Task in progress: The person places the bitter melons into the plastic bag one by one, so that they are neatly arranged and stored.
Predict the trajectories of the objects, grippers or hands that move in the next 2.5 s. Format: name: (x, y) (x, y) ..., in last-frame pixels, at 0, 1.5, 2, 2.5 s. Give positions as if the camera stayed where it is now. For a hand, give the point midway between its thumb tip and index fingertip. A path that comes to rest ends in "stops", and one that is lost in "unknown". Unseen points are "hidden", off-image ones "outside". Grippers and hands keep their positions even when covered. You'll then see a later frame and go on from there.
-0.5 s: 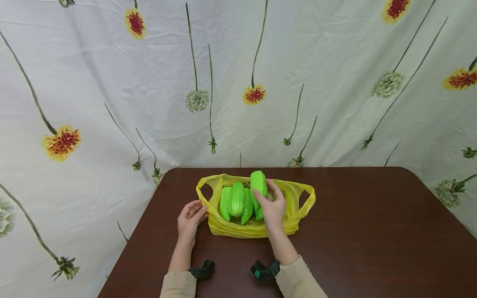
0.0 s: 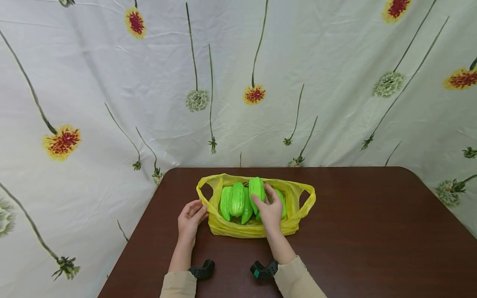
right hand: (250, 188) (250, 190) (254, 191) (260, 196)

